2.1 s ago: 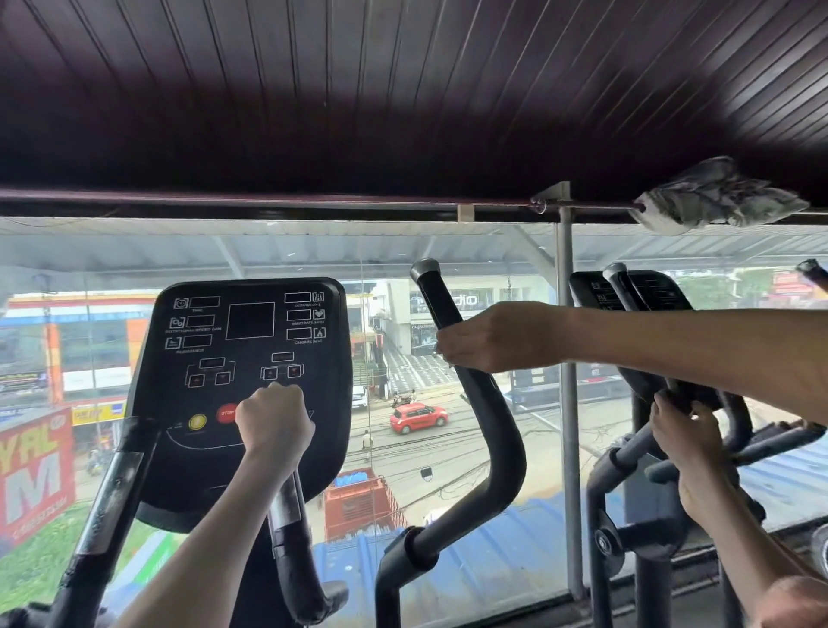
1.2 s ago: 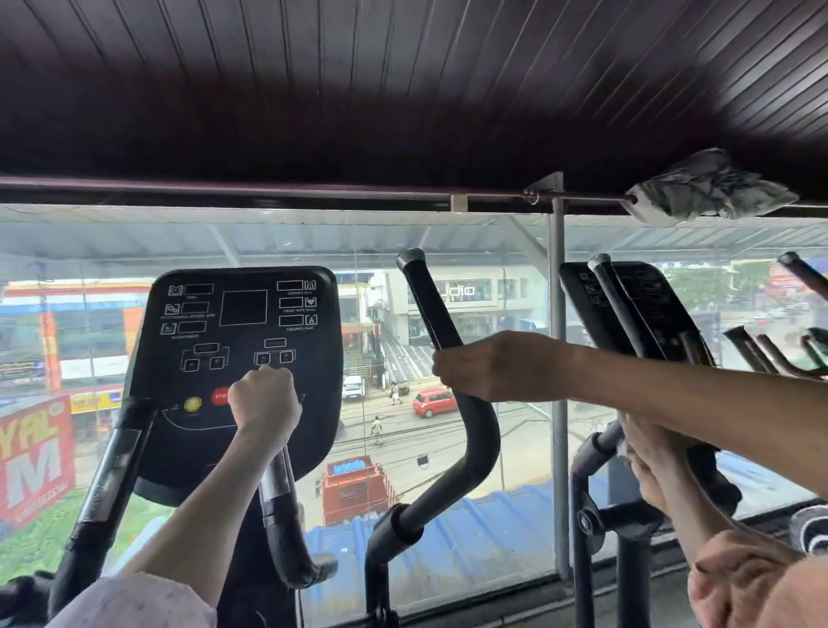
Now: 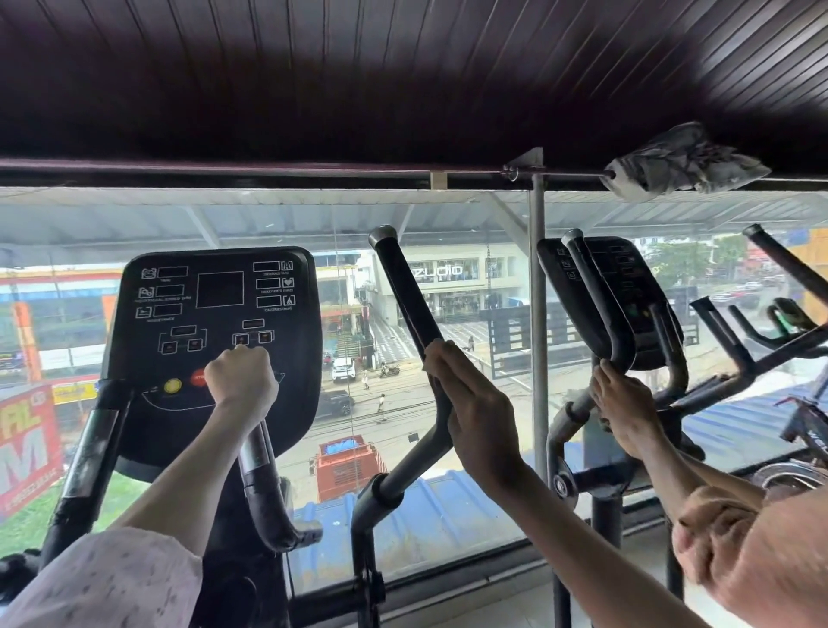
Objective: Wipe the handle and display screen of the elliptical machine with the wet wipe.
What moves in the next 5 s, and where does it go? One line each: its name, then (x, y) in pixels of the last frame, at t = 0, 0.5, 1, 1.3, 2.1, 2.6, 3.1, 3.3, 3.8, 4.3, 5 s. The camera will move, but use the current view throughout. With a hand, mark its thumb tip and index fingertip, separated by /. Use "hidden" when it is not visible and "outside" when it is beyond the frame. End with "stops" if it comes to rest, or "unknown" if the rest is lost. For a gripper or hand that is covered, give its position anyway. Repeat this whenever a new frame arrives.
white wet wipe: (431, 352) (439, 357) (458, 369) (461, 379) (471, 395) (444, 387) (433, 369) (426, 388) (426, 414) (425, 433) (410, 435)
left hand: (251, 380)/(250, 381) (259, 382)/(258, 381) (423, 272)/(410, 296) (429, 301)/(408, 307) (429, 305)/(411, 311) (408, 325)/(384, 325) (280, 434)/(255, 386) (268, 444)/(252, 382) (262, 445)/(250, 381) stops
right hand: (455, 382)/(429, 353) (459, 389)/(438, 355) (464, 412)/(459, 374) (468, 416)/(464, 386) (477, 439)/(476, 402) (474, 419)/(449, 390) (452, 397)/(436, 377) (447, 410)/(433, 395) unknown

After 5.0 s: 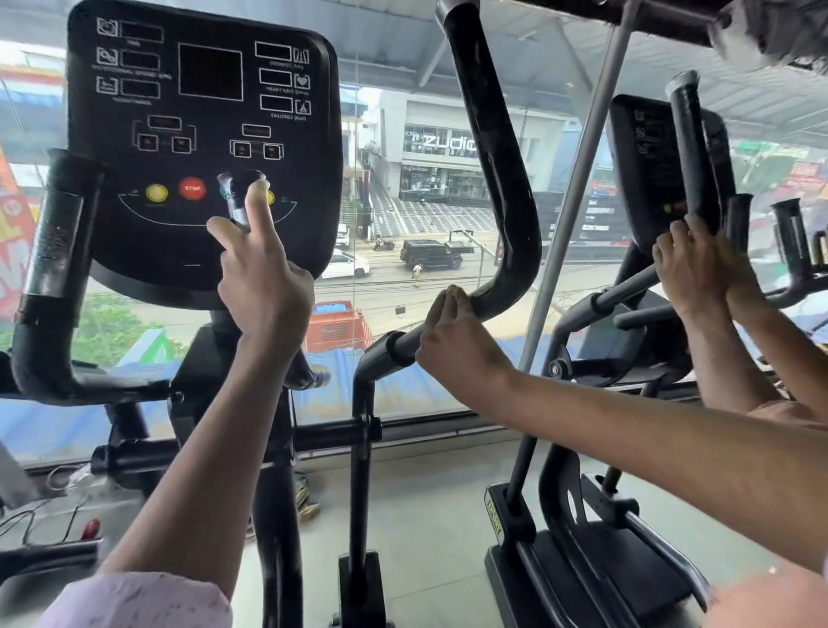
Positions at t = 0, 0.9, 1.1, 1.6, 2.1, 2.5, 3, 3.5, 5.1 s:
white wet wipe: (448, 293) (430, 315) (415, 317) (405, 322) hidden hidden hidden hidden (412, 360)
right hand: (454, 342)/(449, 317) (439, 353)/(434, 338) (428, 357)/(419, 333) (427, 349)/(416, 332) (398, 362)/(394, 356) (410, 350)/(406, 345) (416, 340)/(415, 337) (444, 319)/(433, 317) (399, 359)/(403, 363)

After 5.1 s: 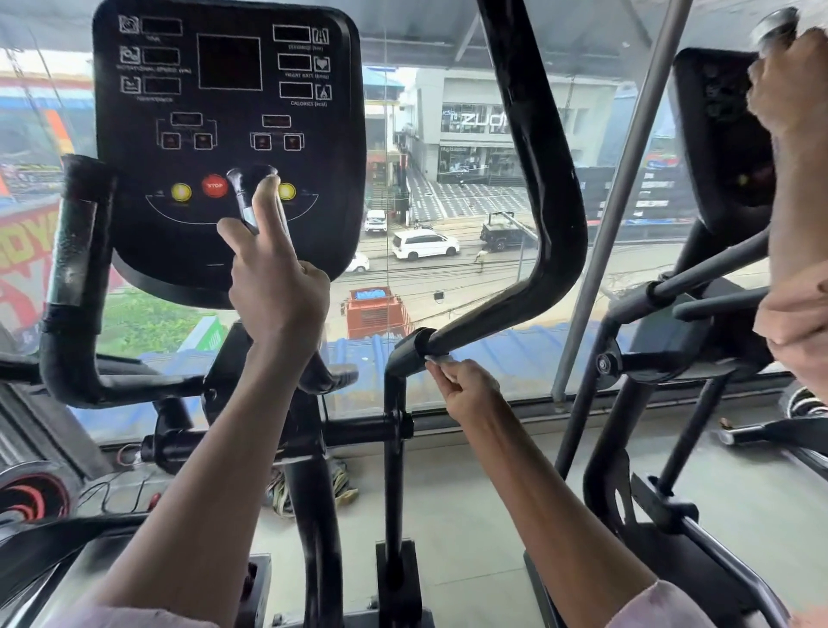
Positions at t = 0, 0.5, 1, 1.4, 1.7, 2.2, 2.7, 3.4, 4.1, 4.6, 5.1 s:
white wet wipe: (441, 360) (449, 355) (457, 349) (461, 348) (458, 346) (473, 338) (495, 333) (550, 319) (560, 256) (564, 290) (589, 238)

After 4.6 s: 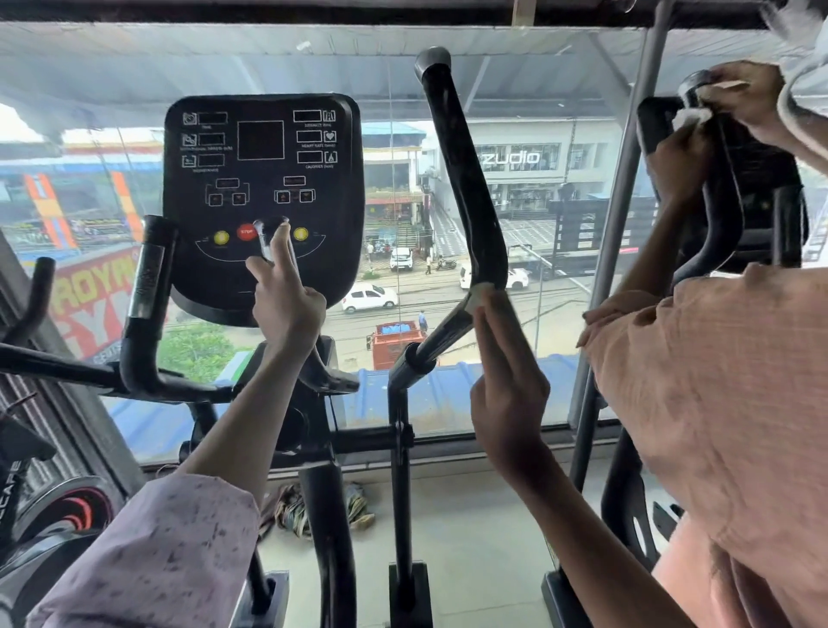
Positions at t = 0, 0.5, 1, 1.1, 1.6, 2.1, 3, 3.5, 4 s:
white wet wipe: (480, 295) (504, 259) (515, 257) (511, 248) hidden hidden hidden (426, 67) hidden
right hand: (517, 341)/(497, 302) (509, 295)/(512, 262) (520, 275)/(514, 249) (522, 270)/(514, 239) (509, 245)/(501, 223) (498, 209)/(510, 182) (474, 230)/(461, 193) (447, 133)/(433, 78) (463, 197)/(465, 149)

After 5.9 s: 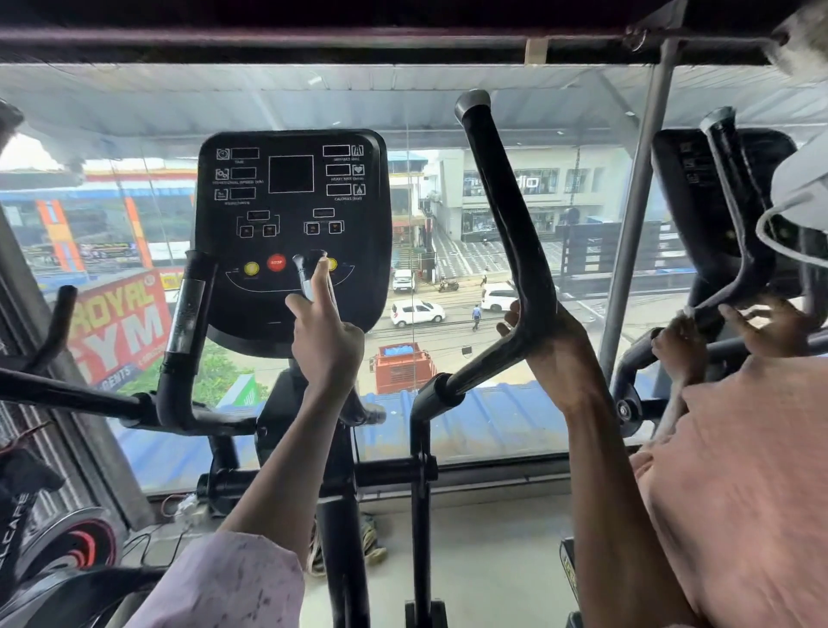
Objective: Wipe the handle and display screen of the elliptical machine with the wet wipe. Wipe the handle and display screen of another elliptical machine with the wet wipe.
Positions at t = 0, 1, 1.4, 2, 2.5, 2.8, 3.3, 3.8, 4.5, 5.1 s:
white wet wipe: hidden (389, 570) outside hidden hidden hidden hidden hidden hidden hidden
left hand: (334, 335)/(323, 263) (331, 588)/(336, 603) outside unknown
right hand: (521, 317)/(512, 303) (381, 574)/(382, 582) outside unknown

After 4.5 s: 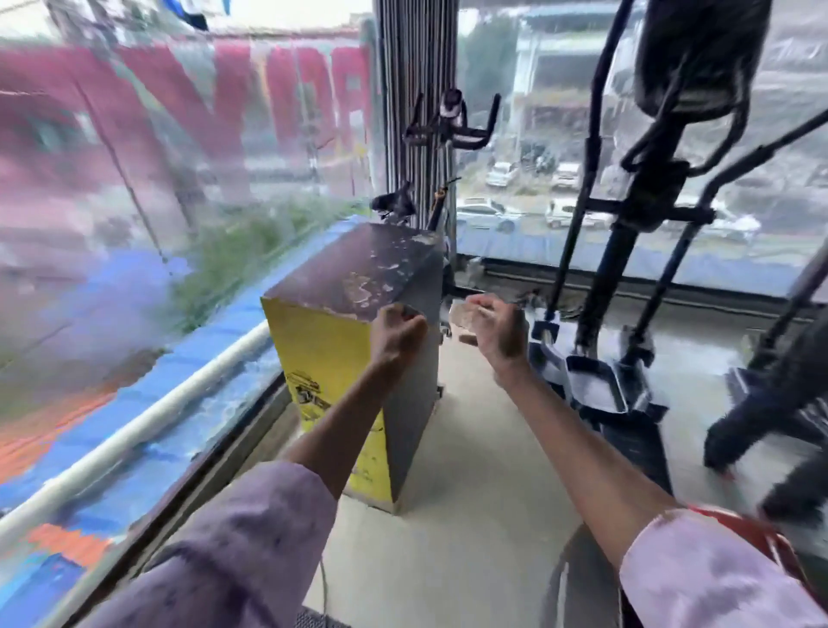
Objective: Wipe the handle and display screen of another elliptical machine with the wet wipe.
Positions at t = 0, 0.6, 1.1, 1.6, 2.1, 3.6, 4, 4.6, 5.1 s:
white wet wipe: (463, 315) (575, 164) (621, 81) (638, 4) outside outside outside (631, 1) outside
left hand: (428, 320)/(425, 334) (517, 175)/(522, 179) (567, 94)/(568, 99) (612, 6)/(597, 16) (616, 26)/(613, 23) (617, 27)/(614, 25) (616, 28)/(614, 26) (616, 35)/(612, 36) (612, 44)/(611, 46)
right hand: (468, 300)/(466, 297) (586, 161)/(582, 152) (626, 83)/(625, 77) (642, 2)/outside outside outside outside (624, 7)/(627, 0) (631, 9)/outside

